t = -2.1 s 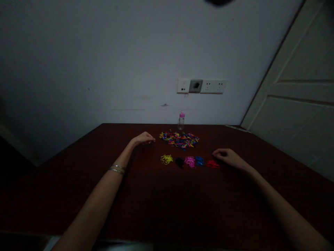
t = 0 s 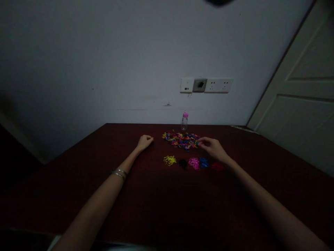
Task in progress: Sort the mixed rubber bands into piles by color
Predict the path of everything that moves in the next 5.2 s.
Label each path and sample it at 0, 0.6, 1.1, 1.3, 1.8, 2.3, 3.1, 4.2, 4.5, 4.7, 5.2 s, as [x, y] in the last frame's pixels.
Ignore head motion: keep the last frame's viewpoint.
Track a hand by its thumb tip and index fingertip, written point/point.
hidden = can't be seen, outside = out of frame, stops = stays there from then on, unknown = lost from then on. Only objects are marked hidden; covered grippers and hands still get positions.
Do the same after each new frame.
black rubber band: [197, 143] [184, 155] hidden hidden hidden hidden hidden hidden hidden hidden hidden
black rubber band: hidden hidden hidden hidden [169, 143] [168, 142] [179, 157] hidden hidden hidden hidden
blue rubber band: hidden hidden hidden hidden hidden hidden hidden [187, 151] [187, 150] [190, 149] [199, 145]
left hand: [153, 138]/[154, 142] [153, 138]/[154, 142] [157, 139]/[157, 140] [163, 142]/[164, 142] [167, 143]/[170, 142] [168, 141]/[168, 142] [176, 155]/[179, 157] [166, 138]/[164, 141] stops
right hand: [199, 144]/[197, 143] [189, 157]/[185, 156] [210, 144]/[208, 145] [212, 144]/[211, 145] [212, 145]/[210, 146] [212, 145]/[210, 146] [212, 146]/[209, 146] [190, 151]/[191, 151] [190, 150]/[190, 151] [192, 149]/[191, 150] [200, 146]/[200, 149]

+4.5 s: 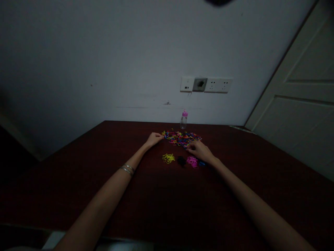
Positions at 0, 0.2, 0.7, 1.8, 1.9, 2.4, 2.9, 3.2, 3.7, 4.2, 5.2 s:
blue rubber band: [186, 149] [189, 147] [197, 144] [189, 143] [188, 142] [197, 142] [202, 154] [202, 157] hidden hidden hidden
black rubber band: hidden hidden hidden hidden hidden hidden hidden hidden [175, 146] [174, 144] [180, 156]
left hand: [165, 137]/[164, 140] [164, 137]/[163, 140] [163, 138]/[163, 140] [192, 147]/[189, 147] [191, 146]/[187, 149] [179, 139]/[178, 138] [168, 136]/[169, 138] [169, 139]/[169, 141] [174, 146]/[173, 146] [172, 146]/[173, 146] [179, 156]/[179, 156]
right hand: [188, 149]/[188, 150] [190, 148]/[189, 149] [198, 145]/[198, 148] [192, 142]/[190, 143] [191, 142]/[189, 143] [198, 142]/[196, 144] [206, 152]/[205, 154] [204, 156]/[203, 157] [210, 147]/[209, 148] stops

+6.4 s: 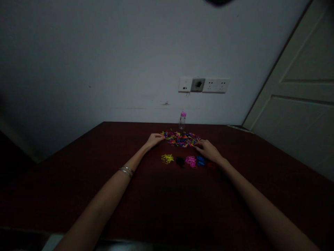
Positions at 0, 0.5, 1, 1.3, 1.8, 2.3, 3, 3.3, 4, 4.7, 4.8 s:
yellow rubber band: [193, 146] [196, 145] [172, 153] [171, 157] hidden hidden hidden hidden hidden hidden hidden
pink rubber band: hidden hidden hidden hidden hidden [169, 143] [167, 144] [172, 144] [191, 157] hidden hidden
left hand: [166, 138]/[165, 139] [166, 138]/[165, 140] [166, 138]/[165, 140] [166, 138]/[165, 140] [158, 137]/[158, 136] [168, 143]/[170, 142] [167, 142]/[167, 143] [170, 144]/[171, 145] [189, 158]/[191, 159] [163, 137]/[163, 136] [161, 138]/[162, 136]
right hand: [195, 147]/[194, 146] [197, 145]/[196, 146] [176, 153]/[174, 154] [175, 156]/[172, 156] [207, 142]/[204, 142] [213, 146]/[210, 145] [212, 146]/[209, 145] [212, 146]/[209, 145] [212, 146]/[209, 145] [206, 146]/[202, 144] [203, 146]/[199, 143]

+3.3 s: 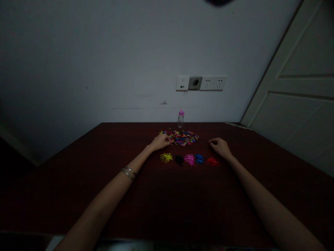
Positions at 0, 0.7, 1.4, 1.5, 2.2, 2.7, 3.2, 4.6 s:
pink rubber band: [171, 143] [190, 155] hidden hidden hidden hidden hidden hidden
left hand: [169, 143]/[170, 144] [188, 156]/[190, 157] [162, 137]/[162, 135] [160, 137]/[161, 136] [161, 139]/[162, 138] stops
right hand: [211, 143]/[208, 143] [211, 144]/[208, 143] [205, 144]/[201, 142] [202, 144]/[198, 141] [196, 142]/[194, 142] [196, 141]/[195, 141] [196, 141]/[196, 141] [198, 147]/[196, 148]

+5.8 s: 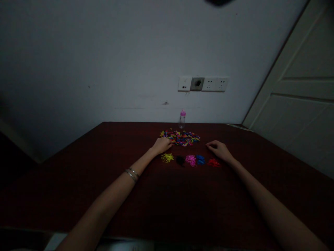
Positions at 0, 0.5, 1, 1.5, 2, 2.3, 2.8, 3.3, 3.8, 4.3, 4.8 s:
pink rubber band: [173, 144] [173, 145] [184, 147] [191, 157] hidden hidden hidden hidden hidden hidden hidden
yellow rubber band: hidden hidden hidden hidden hidden hidden hidden [200, 140] [199, 140] [200, 138] [171, 155]
left hand: [173, 145]/[172, 146] [173, 145]/[172, 146] [181, 148]/[183, 148] [189, 157]/[191, 159] [175, 141]/[175, 141] [155, 132]/[157, 134] [153, 133]/[154, 136] [153, 135]/[155, 137] stops
right hand: [208, 146]/[206, 146] [208, 146]/[206, 146] [208, 146]/[205, 146] [208, 147]/[205, 146] [208, 146]/[205, 146] [208, 147]/[205, 146] [205, 144]/[203, 143] [201, 141]/[200, 140] [199, 140]/[199, 140] [201, 138]/[200, 139] [173, 155]/[172, 157]

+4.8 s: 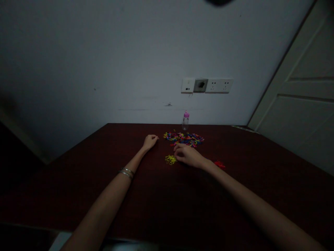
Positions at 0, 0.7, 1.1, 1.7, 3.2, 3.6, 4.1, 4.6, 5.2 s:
red rubber band: [172, 145] [172, 145] [172, 145] [172, 145] [170, 145] [174, 142] [210, 157] [214, 160] hidden
left hand: [157, 138]/[159, 139] [157, 137]/[159, 139] [157, 137]/[159, 139] [169, 144]/[168, 142] [168, 144]/[169, 145] [173, 143]/[174, 144] [208, 156]/[209, 158] [211, 158]/[213, 159] [167, 132]/[166, 137]
right hand: [176, 157]/[176, 159] [198, 141]/[196, 142] [216, 144]/[214, 143] [215, 147]/[213, 144] stops

